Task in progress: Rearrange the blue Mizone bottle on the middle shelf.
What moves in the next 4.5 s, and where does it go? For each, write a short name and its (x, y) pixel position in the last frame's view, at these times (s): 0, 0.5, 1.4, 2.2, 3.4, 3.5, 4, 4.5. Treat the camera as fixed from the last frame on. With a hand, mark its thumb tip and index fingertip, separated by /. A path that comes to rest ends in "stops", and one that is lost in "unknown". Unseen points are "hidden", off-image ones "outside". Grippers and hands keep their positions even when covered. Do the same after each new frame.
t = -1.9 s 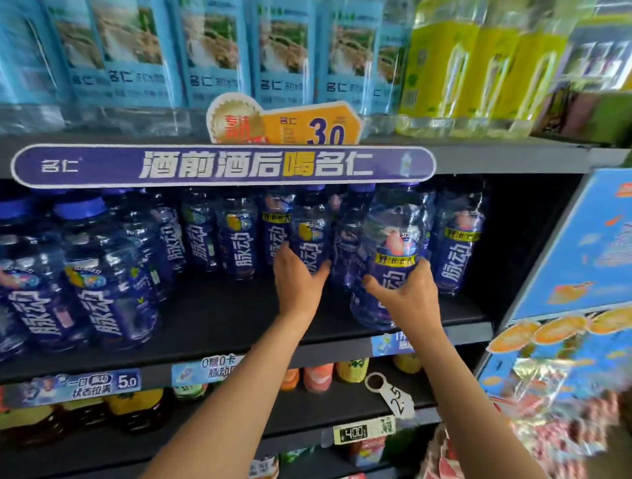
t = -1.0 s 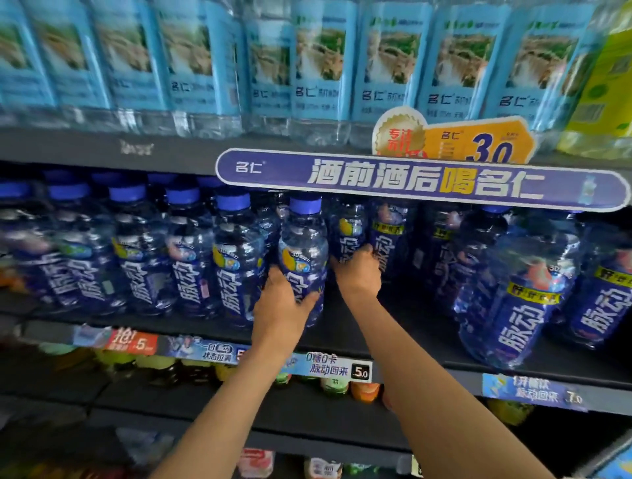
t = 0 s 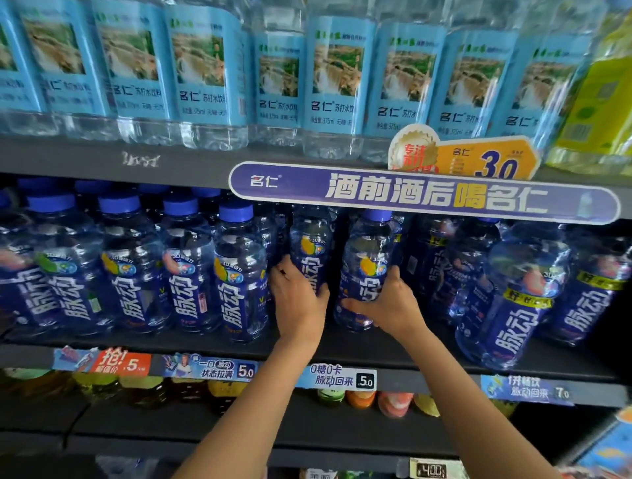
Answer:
small blue Mizone bottle, yellow fruit label: (365, 270) (304, 276) stops
small blue Mizone bottle, peach label: (466, 269) (466, 269) (466, 269) (466, 269) (466, 269) (463, 267) (463, 270) (395, 282)
large blue Mizone bottle, peach label: (515, 296) (515, 296) (515, 296) (515, 296) (515, 296) (517, 294) (529, 298) (456, 286)
large blue Mizone bottle, peach label: (385, 240) (385, 240) (385, 240) (385, 241) (398, 247) stops
left hand: (322, 280)/(287, 254) (249, 309)/(210, 272) (268, 303)/(232, 280) (395, 269)/(354, 257) (463, 287)/(443, 263) (468, 283)/(447, 260) (467, 289)/(443, 269) (402, 304)/(377, 287)
right hand: (341, 302)/(378, 277) (279, 318)/(320, 288) (288, 314)/(312, 296) (411, 304)/(458, 273) (504, 295)/(505, 288) (511, 289)/(561, 277) (502, 304)/(555, 282) (441, 292)/(486, 262)

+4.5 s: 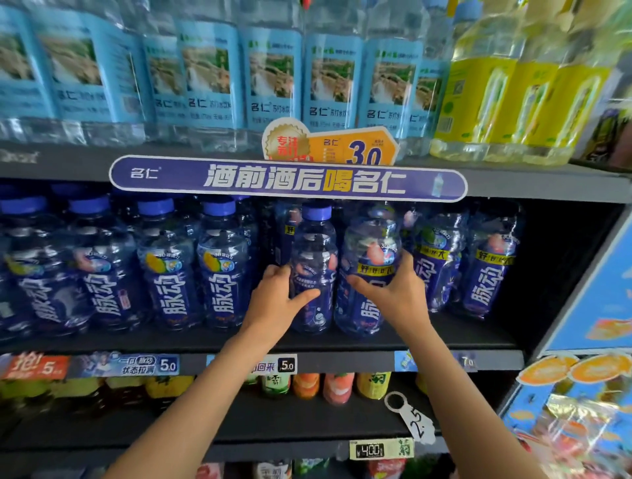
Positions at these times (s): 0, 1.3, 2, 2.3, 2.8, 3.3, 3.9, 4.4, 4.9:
small blue Mizone bottle, peach label: (313, 269) (280, 264) (279, 264) (281, 266) (277, 267) (303, 264) (304, 261) (288, 263) (280, 262)
large blue Mizone bottle, peach label: (369, 269) (384, 253) (391, 257) stops
large blue Mizone bottle, peach label: (288, 232) (288, 232) (305, 229) (320, 231) (308, 230) stops
left hand: (319, 289)/(299, 275) (291, 306)/(258, 292) (289, 303)/(256, 289) (291, 303)/(256, 287) (215, 292)/(195, 274) (242, 289)/(198, 264) (240, 284)/(204, 281) (170, 281)/(142, 274) (63, 291)/(12, 275)
right hand: (350, 274)/(394, 246) (363, 272)/(405, 263) (297, 253)/(317, 237) (306, 251)/(336, 243) (265, 271)/(293, 260) (285, 282)/(316, 273) (283, 279)/(316, 274) (272, 286)/(301, 271) (109, 295)/(141, 270)

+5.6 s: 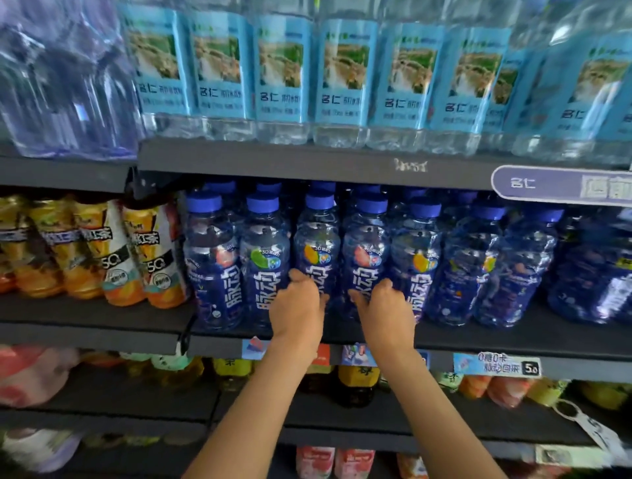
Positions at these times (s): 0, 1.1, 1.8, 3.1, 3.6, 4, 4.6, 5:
small blue Mizone bottle, yellow fruit label: (466, 265) (466, 265) (466, 265) (463, 263) (451, 260) (464, 262) stops
small blue Mizone bottle, peach label: (517, 267) (517, 267) (517, 267) (516, 267) (515, 270) (530, 272) (551, 267) (551, 267)
large blue Mizone bottle, peach label: (582, 239) (582, 239) (582, 239) (582, 239) (582, 239) (582, 239) (526, 235) (526, 236)
left hand: (323, 288)/(290, 267) (227, 295)/(208, 261) (273, 301)/(268, 275) (466, 308)/(447, 274) (465, 299)/(429, 272) (471, 306)/(457, 273) (525, 290)/(488, 253) (525, 289)/(489, 253)
right hand: (352, 284)/(379, 288) (255, 286)/(293, 267) (394, 271)/(428, 269) (515, 282)/(522, 266) (485, 305)/(503, 281) (508, 294)/(507, 290) (497, 260)/(503, 260) (494, 258)/(507, 260)

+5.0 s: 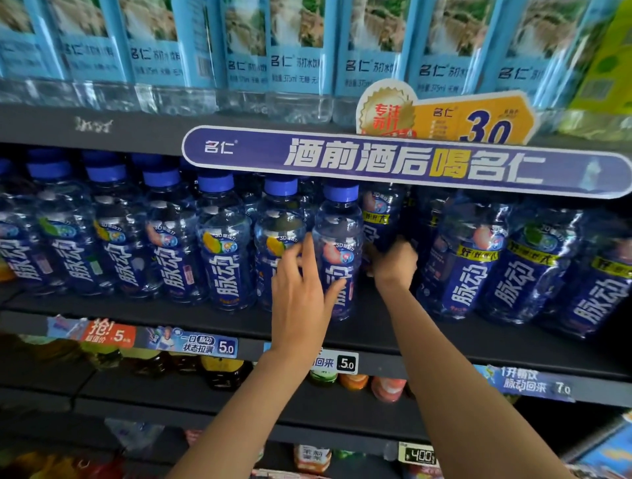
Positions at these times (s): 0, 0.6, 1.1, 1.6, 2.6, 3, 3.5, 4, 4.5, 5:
large blue Mizone bottle, peach label: (466, 254) (466, 254) (418, 254) (390, 248) (389, 250) (383, 253) (391, 253) (384, 251) stops
large blue Mizone bottle, lime label: (533, 257) (533, 257) (533, 257) (533, 257) (533, 257) (533, 257) (534, 258) (529, 257) (455, 256) (459, 256)
left hand: (341, 277)/(306, 235) (341, 292)/(341, 256) (345, 290)/(332, 258) (356, 296)/(328, 263) (357, 284)/(307, 259) (352, 300)/(305, 269) (421, 285)/(378, 238) (403, 298)/(354, 274) (401, 298)/(359, 283) (402, 296)/(361, 285)
right hand: (363, 243)/(383, 246) (461, 250)/(515, 241) (394, 263)/(451, 242) (369, 267)/(425, 236) (368, 266)/(421, 244) (363, 270)/(418, 245) (517, 266)/(577, 255) (487, 273)/(568, 260) (420, 279)/(489, 254) (422, 290)/(469, 285)

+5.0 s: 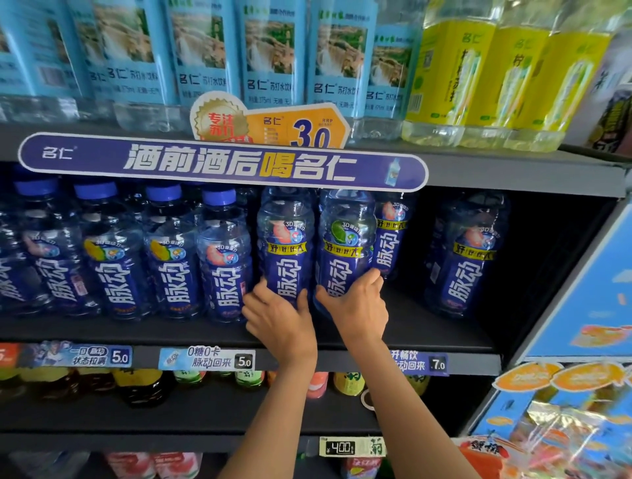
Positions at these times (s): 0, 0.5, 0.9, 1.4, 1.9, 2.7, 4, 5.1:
large blue Mizone bottle, peach label: (468, 253) (468, 253) (468, 253) (464, 251) (402, 260) (410, 259) stops
large blue Mizone bottle, peach label: hidden hidden hidden hidden (461, 229) (450, 231) (471, 263) (472, 263)
left hand: (303, 292)/(264, 285) (305, 298)/(266, 291) (323, 296)/(298, 280) (361, 288)/(316, 262) (355, 290)/(311, 264) (416, 288)/(377, 255) (399, 305)/(381, 278) (298, 296)/(255, 279)
right hand: (319, 285)/(362, 277) (318, 289)/(364, 279) (374, 280)/(409, 266) (430, 269)/(485, 274) (367, 283)/(422, 279) (425, 257)/(459, 256) (436, 295)/(483, 297) (390, 293)/(427, 292)

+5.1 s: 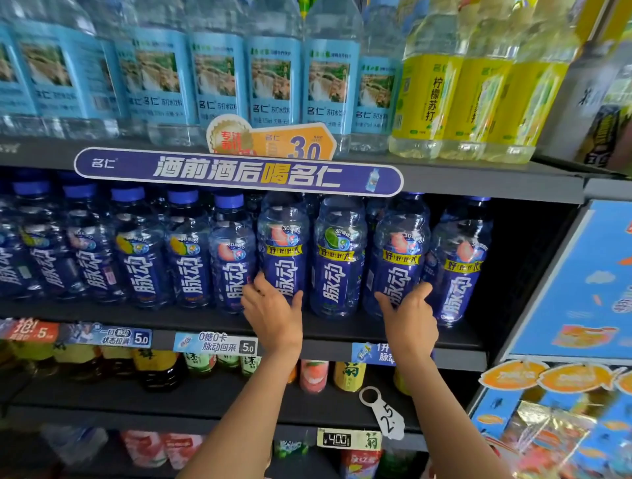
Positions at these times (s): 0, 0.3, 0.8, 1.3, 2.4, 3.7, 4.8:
left hand: (298, 292)/(259, 276) (296, 304)/(259, 285) (298, 292)/(260, 280) (296, 292)/(262, 282) (303, 287)/(255, 277) (397, 311)/(372, 279) (117, 288)/(100, 264)
right hand: (381, 291)/(417, 292) (354, 286)/(377, 281) (321, 302)/(360, 291) (323, 300)/(358, 295) (315, 288)/(359, 285) (426, 282)/(487, 274) (152, 266)/(163, 246)

